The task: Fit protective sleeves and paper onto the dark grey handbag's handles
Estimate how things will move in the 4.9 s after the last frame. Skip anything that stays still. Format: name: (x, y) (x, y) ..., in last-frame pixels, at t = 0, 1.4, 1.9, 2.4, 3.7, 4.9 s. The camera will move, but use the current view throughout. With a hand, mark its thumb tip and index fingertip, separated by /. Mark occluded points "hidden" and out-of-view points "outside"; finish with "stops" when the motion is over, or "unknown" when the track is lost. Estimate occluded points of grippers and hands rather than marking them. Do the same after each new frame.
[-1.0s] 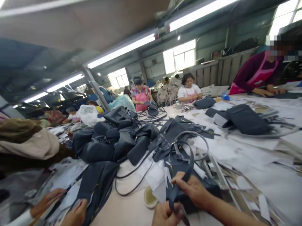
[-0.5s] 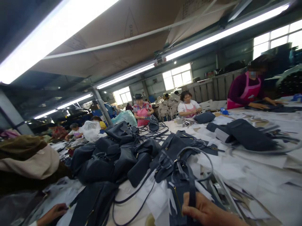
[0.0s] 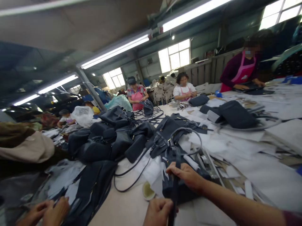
dark grey handbag: (184, 176) (185, 165) (186, 168) (186, 171) (176, 178) (179, 177)
clear plastic strap sleeve: hidden hidden hidden (169, 177) (169, 161) (172, 160)
right hand: (171, 170)/(167, 178) (166, 176)/(176, 179) unknown

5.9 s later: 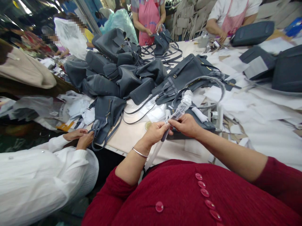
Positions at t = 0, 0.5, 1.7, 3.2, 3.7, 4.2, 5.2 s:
dark grey handbag: (188, 122) (189, 123) (188, 124) (178, 126) (183, 123) (196, 91) outside
clear plastic strap sleeve: (180, 109) (181, 109) (183, 110) (123, 72) (161, 111) (167, 78) (263, 59)
left hand: (169, 126)/(171, 131) (170, 129)/(171, 136) (169, 131)/(169, 138) unknown
right hand: (172, 118)/(177, 124) (170, 120)/(175, 124) (174, 119)/(177, 124) (174, 103)/(173, 102) (200, 118)/(206, 117) (273, 87)/(268, 80) (181, 128)/(176, 129)

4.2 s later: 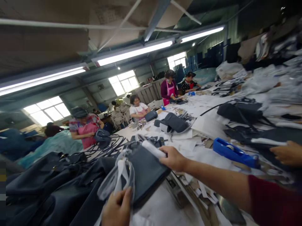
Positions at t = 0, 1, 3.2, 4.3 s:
dark grey handbag: (142, 173) (174, 125) stops
clear plastic strap sleeve: (116, 176) (165, 131) stops
dark grey handbag: (128, 164) (129, 165) (117, 220) outside
left hand: (128, 176)/(129, 179) (111, 214)/(111, 211) (68, 128)/(68, 127) outside
right hand: (161, 159)/(157, 156) outside (136, 199)/(131, 173) (160, 225)/outside

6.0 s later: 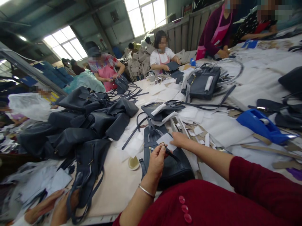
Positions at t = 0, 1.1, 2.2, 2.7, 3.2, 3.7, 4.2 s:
dark grey handbag: (168, 162) (170, 161) (163, 157) stops
white wrapping paper piece: (166, 142) (170, 133) (174, 143) (176, 145) (175, 141) (175, 143) (177, 141)
left hand: (164, 147)/(167, 146) (172, 133)/(161, 127) (171, 139)/(174, 145) (175, 143)/(180, 147) (174, 143)/(177, 149) (174, 144)/(177, 147) (177, 145)/(180, 147)

